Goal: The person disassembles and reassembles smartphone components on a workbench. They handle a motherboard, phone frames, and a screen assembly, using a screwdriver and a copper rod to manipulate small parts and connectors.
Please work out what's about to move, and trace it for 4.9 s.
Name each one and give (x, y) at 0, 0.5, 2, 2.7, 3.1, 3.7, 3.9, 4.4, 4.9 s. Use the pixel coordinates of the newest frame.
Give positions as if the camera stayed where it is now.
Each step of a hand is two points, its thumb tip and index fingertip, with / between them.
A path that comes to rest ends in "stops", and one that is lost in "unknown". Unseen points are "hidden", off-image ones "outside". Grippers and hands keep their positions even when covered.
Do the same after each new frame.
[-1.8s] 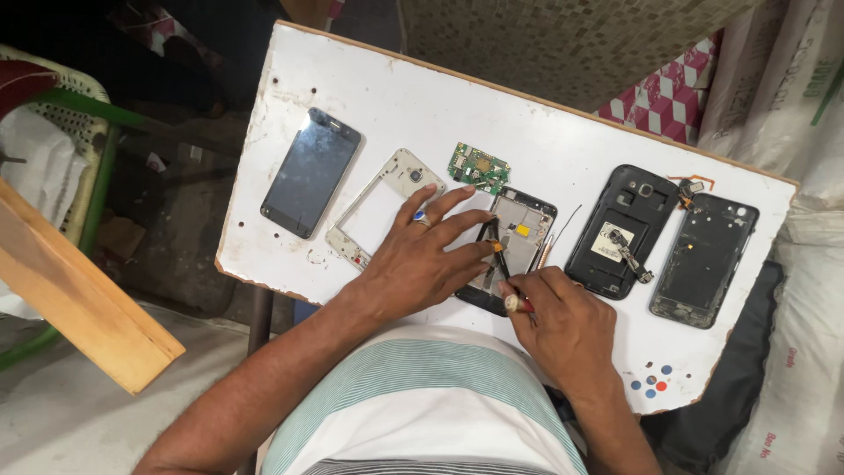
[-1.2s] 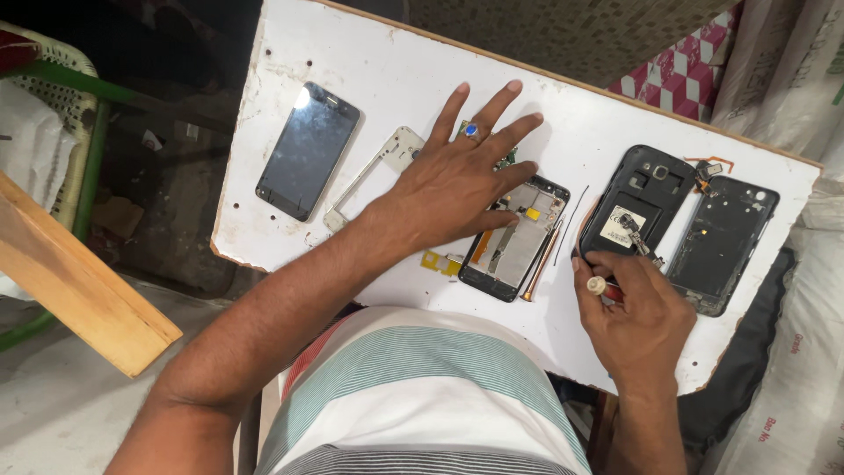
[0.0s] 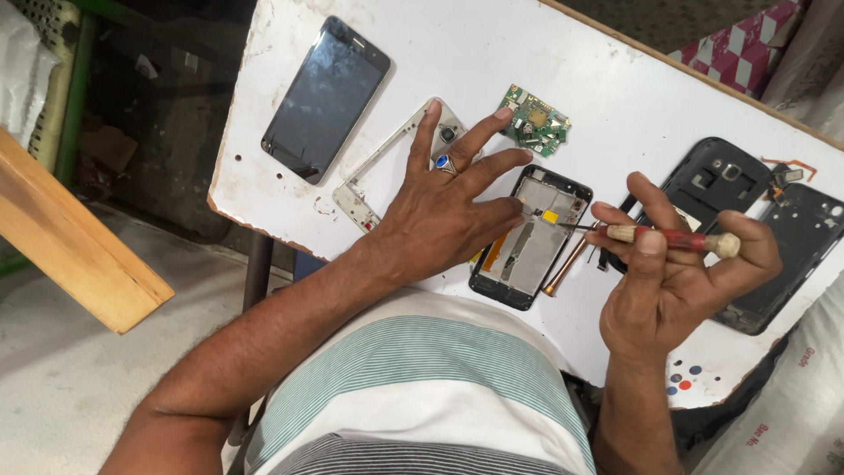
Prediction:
red-handled screwdriver: (653, 236) (626, 233) (610, 232) (576, 211) (530, 205) (621, 217) (631, 250) (536, 248) (558, 260)
black phone screen assembly with metal back and orange ribbon: (531, 237) (531, 237) (531, 238) (521, 241) (492, 228) (483, 233) (485, 232) (499, 229) (504, 228)
left hand: (514, 233)/(506, 226) (504, 237)/(508, 224) (506, 236)/(494, 204) (505, 236)/(500, 178) (503, 239)/(501, 186) (497, 250)/(501, 180) (484, 271)/(487, 197) (471, 322)/(515, 223) (473, 321)/(525, 206)
right hand: (651, 228)/(699, 229) (622, 224)/(662, 221) (592, 234)/(666, 208) (559, 209)/(622, 173) (523, 213)/(560, 183) (615, 251)/(646, 250) (605, 286)/(628, 289) (535, 295)/(566, 268) (525, 282)/(543, 259)

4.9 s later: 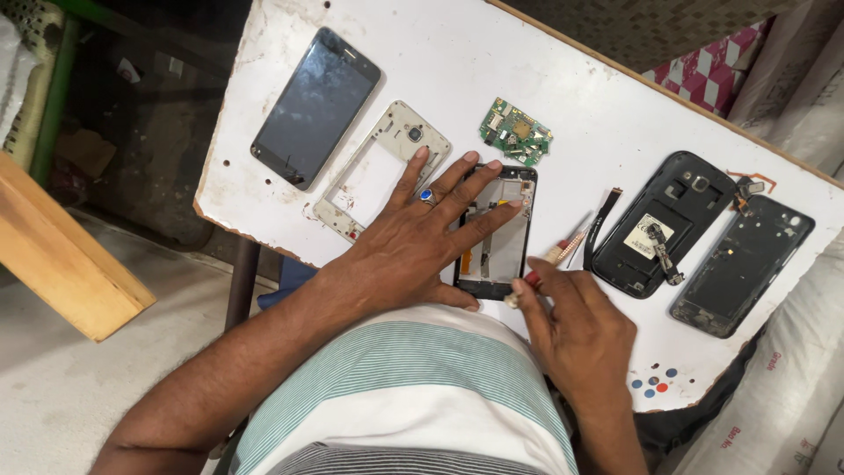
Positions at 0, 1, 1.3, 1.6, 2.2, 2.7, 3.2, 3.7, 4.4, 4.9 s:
red-handled screwdriver: (547, 263) (541, 289) stops
thin copper screwdriver: (564, 256) (557, 287) stops
black phone screen assembly with metal back and orange ribbon: (496, 231) (490, 230) (490, 230) (490, 230) (490, 230) (490, 230) (520, 236) (543, 253) (541, 245) (541, 245)
white phone with open back: hidden (209, 131) (222, 117) (170, 115) (498, 249) (578, 208) (602, 206) (618, 209) (618, 210) (452, 246)
dark phone with glossy screen: (315, 108) (315, 108) (315, 108) (315, 108) (315, 108) (327, 111) (397, 120) (435, 118) (337, 103) (323, 116)
silver phone mid-frame: (382, 173) (382, 173) (382, 173) (382, 173) (382, 173) (388, 178) (452, 179) (486, 180) (398, 150) (379, 158)
green motherboard: (516, 132) (516, 132) (516, 132) (516, 132) (516, 132) (516, 132) (532, 126) (558, 120) (549, 126) (549, 126)
small metal piece with yellow tape: (416, 257) (416, 257) (416, 257) (416, 257) (416, 257) (416, 257) (443, 262) (456, 275) stops
left hand: (464, 323)/(516, 210) (444, 276)/(451, 190) (262, 138)/(205, 85) (198, 114)/(166, 64) (501, 277)/(581, 261) (378, 255)/(303, 97) (458, 250)/(404, 123) (486, 241)/(444, 125) (417, 214)/(348, 106) (445, 230)/(494, 181)
right hand: (515, 284)/(533, 262) (531, 321)/(553, 289) (538, 322)/(553, 288) (561, 312)/(566, 287) (522, 283)/(532, 245) (585, 280)/(600, 224) (602, 283)/(618, 225) (606, 285)/(629, 229) (598, 285)/(627, 231) (488, 313)/(490, 249)

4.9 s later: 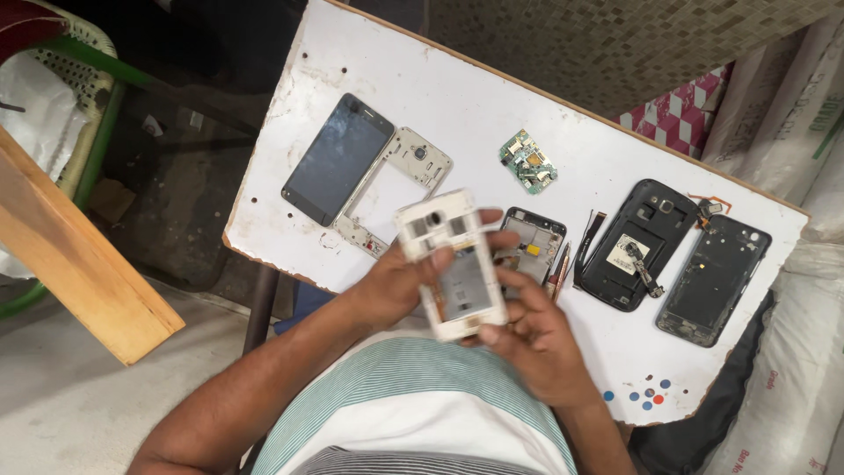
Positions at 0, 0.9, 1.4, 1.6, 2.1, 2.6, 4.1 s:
black phone screen assembly with metal back and orange ribbon: (527, 257) (547, 281) (555, 272) stops
white phone with open back: (451, 267) (383, 231) (432, 251) (445, 256) (454, 266) (471, 266) (463, 260)
left hand: (446, 251)/(485, 211) (316, 171)/(395, 144) (450, 214)/(428, 151) (472, 237)/(441, 153) (475, 240)/(478, 180) (493, 296)/(468, 176) (464, 260)/(482, 175)
right hand: (484, 328)/(484, 271) (480, 324)/(492, 299) (442, 326)/(464, 291) (447, 336)/(466, 301) (447, 348)/(474, 318) (498, 334)/(516, 307) (463, 347)/(488, 308)

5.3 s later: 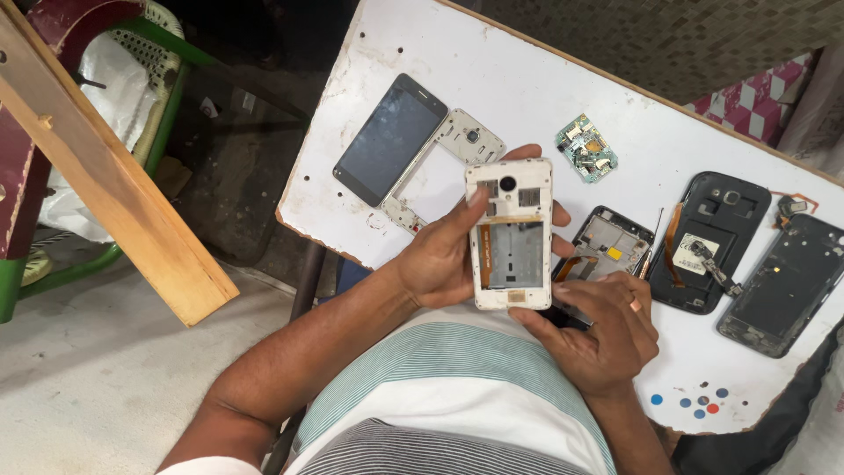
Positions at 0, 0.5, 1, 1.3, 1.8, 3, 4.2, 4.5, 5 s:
thin copper screwdriver: (628, 283) (628, 283) (628, 283) (628, 283) (628, 283) (633, 288) (741, 349) (664, 334) (593, 265)
white phone with open back: (510, 235) (506, 225) (504, 227) (506, 235) (512, 249) (503, 232) (491, 237) (507, 224) (497, 236)
left hand: (477, 187)/(535, 153) (443, 164)/(531, 143) (436, 161)/(530, 143) (457, 174)/(532, 150) (463, 193)/(540, 158) (515, 232)/(519, 165) (473, 285)/(491, 196) (486, 275)/(517, 193) (480, 289)/(483, 226)
right hand: (511, 312)/(561, 296) (508, 310)/(554, 281) (505, 310)/(548, 278) (494, 316)/(533, 277) (470, 325)/(500, 291) (602, 315)/(631, 296) (742, 365)/(752, 368) (659, 341)/(669, 338) (598, 263)/(601, 252)

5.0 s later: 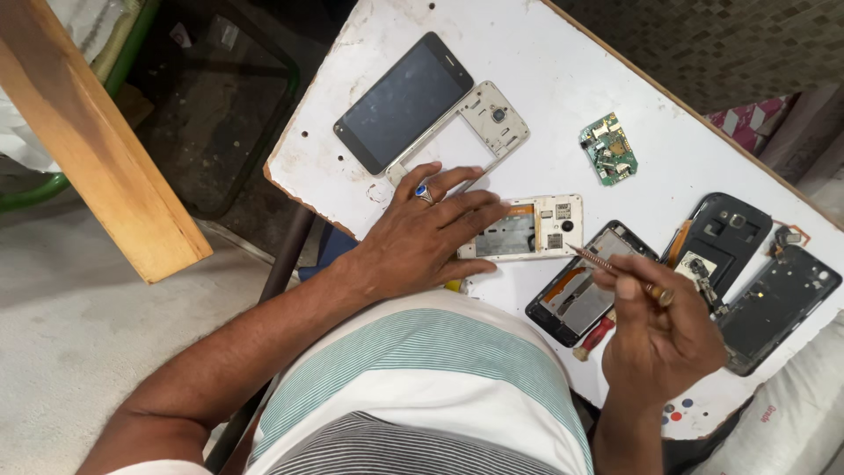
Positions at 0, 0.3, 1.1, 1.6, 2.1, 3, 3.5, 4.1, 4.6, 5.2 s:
thin copper screwdriver: (620, 273) (593, 217) (570, 199) (558, 195) (554, 198) (550, 196) (552, 198) (556, 195) (551, 194) (563, 193)
left hand: (493, 282)/(506, 216) (486, 282)/(494, 226) (487, 280)/(488, 226) (485, 278)/(487, 226) (484, 280)/(488, 226) (481, 278)/(486, 224) (480, 277)/(483, 224) stops
right hand: (628, 272)/(633, 261) (612, 214)/(635, 195) (576, 201)/(606, 172) (548, 202)/(597, 190) (546, 203)/(593, 188) (538, 202)/(592, 186) (547, 204)/(597, 185) (546, 201)/(596, 181) (542, 201)/(590, 177) (549, 197)/(607, 175)

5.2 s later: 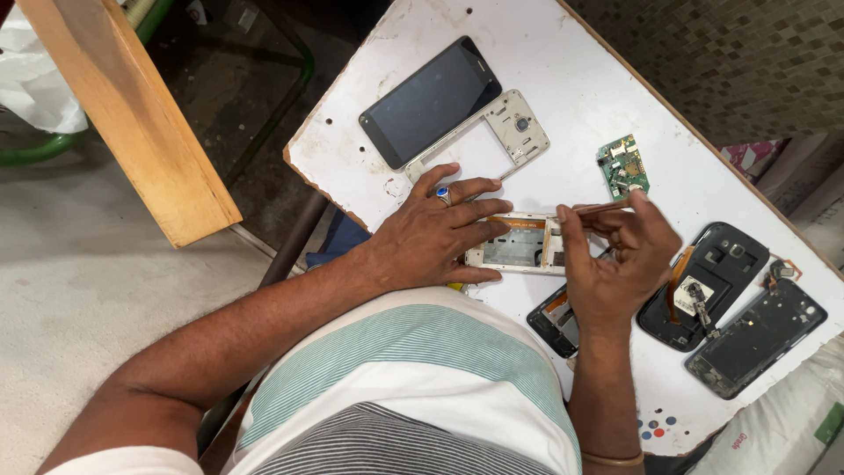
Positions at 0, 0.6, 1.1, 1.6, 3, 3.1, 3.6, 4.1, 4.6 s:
thin copper screwdriver: (597, 208) (591, 212) (592, 210) (589, 209) (664, 217) (669, 219) (758, 237) (751, 234) (670, 212)
left hand: (493, 285)/(497, 236) (494, 284)/(501, 236) (495, 284)/(501, 237) (494, 284)/(502, 237) (543, 270)/(546, 212) (576, 253)/(578, 204) (633, 204)/(625, 188) (630, 206)/(615, 191) (531, 285)/(542, 219)
right hand: (571, 213)/(635, 196) (566, 219)/(626, 206) (567, 218)/(623, 199) (563, 216)/(618, 195) (630, 218)/(713, 215) (637, 219)/(719, 217) (720, 227)/(819, 255) (707, 228)/(809, 246) (643, 217)/(716, 210)

